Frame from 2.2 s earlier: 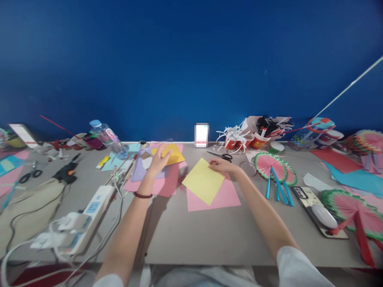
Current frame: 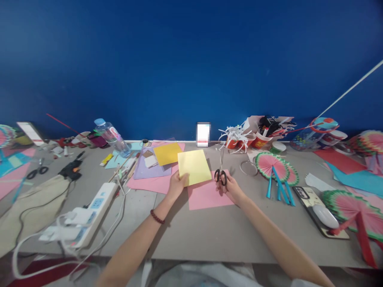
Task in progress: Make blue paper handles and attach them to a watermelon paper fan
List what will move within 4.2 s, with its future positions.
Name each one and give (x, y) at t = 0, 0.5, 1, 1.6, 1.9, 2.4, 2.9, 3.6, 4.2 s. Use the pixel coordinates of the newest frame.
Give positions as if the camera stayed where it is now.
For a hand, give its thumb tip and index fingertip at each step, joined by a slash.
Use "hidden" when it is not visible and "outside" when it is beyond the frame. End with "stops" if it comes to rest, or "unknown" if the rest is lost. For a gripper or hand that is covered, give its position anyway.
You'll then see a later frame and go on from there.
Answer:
pale yellow paper sheet: (194, 167) (183, 158) (183, 157) (185, 159) stops
black-handled scissors: (221, 171) (214, 179) stops
left hand: (189, 174)/(188, 170) (180, 167)/(178, 164) (179, 167)/(178, 164) (181, 168)/(180, 165) stops
right hand: (220, 175)/(216, 177) (211, 182)/(212, 183) stops

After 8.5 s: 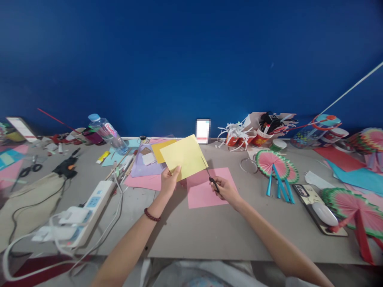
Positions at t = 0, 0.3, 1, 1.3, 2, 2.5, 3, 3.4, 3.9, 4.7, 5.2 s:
pale yellow paper sheet: (185, 157) (185, 157) (185, 158) (188, 160) (191, 163) stops
left hand: (181, 167)/(179, 163) (181, 167)/(179, 163) (182, 167)/(180, 164) (183, 169)/(183, 165) (186, 171)/(186, 168) stops

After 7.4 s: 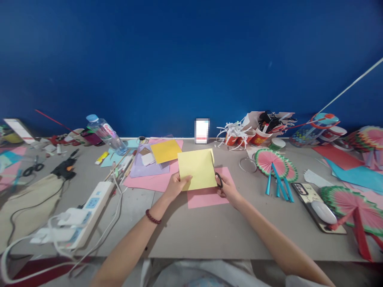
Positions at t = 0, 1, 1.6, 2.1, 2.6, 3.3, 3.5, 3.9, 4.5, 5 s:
pale yellow paper sheet: (197, 170) (197, 170) (197, 170) (197, 170) (196, 170) (198, 172) (198, 172) (198, 172) (179, 158) (178, 157)
left hand: (192, 176)/(193, 173) (192, 177)/(194, 173) (192, 177)/(194, 173) (193, 177)/(194, 174) (192, 177)/(194, 174) (194, 178)/(195, 175) (194, 179)/(195, 175) (193, 178)/(195, 175) (178, 166)/(177, 163) (177, 165)/(176, 162)
right hand: (215, 175)/(213, 178) (215, 175)/(215, 179) (214, 175)/(214, 179) (214, 175)/(215, 179) (214, 176)/(215, 179) (215, 175)/(216, 180) (215, 175)/(216, 179) (215, 175)/(216, 180) (215, 175)/(213, 180) (210, 182)/(211, 185)

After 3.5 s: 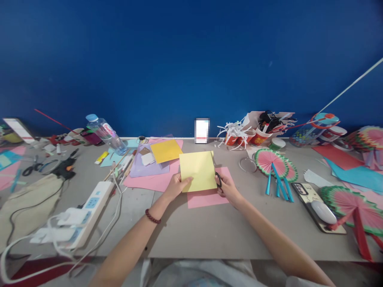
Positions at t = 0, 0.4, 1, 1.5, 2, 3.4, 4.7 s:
pale yellow paper sheet: (198, 171) (198, 172) (179, 158) (178, 157) (178, 156) (182, 160) (182, 159)
black-handled scissors: (217, 177) (217, 176) (215, 174) (210, 180) stops
left hand: (194, 178)/(195, 175) (193, 178)/(195, 175) (178, 166)/(177, 163) (177, 165)/(176, 162) (177, 165)/(175, 162) (181, 167)/(180, 165) (181, 167)/(180, 165)
right hand: (215, 175)/(216, 179) (215, 175)/(216, 180) (215, 175)/(213, 180) (210, 182)/(210, 185) stops

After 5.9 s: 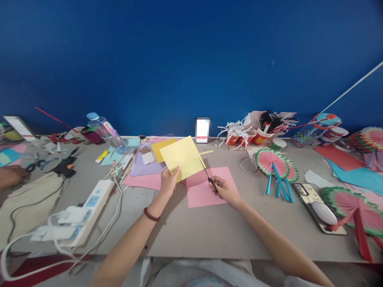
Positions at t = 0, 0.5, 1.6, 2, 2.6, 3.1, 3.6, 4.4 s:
pale yellow paper sheet: (183, 159) (182, 159) (183, 159) (185, 160) (190, 164) stops
left hand: (181, 167)/(180, 164) (182, 167)/(180, 164) (182, 167)/(181, 164) (183, 168)/(183, 166) (187, 171)/(187, 168) stops

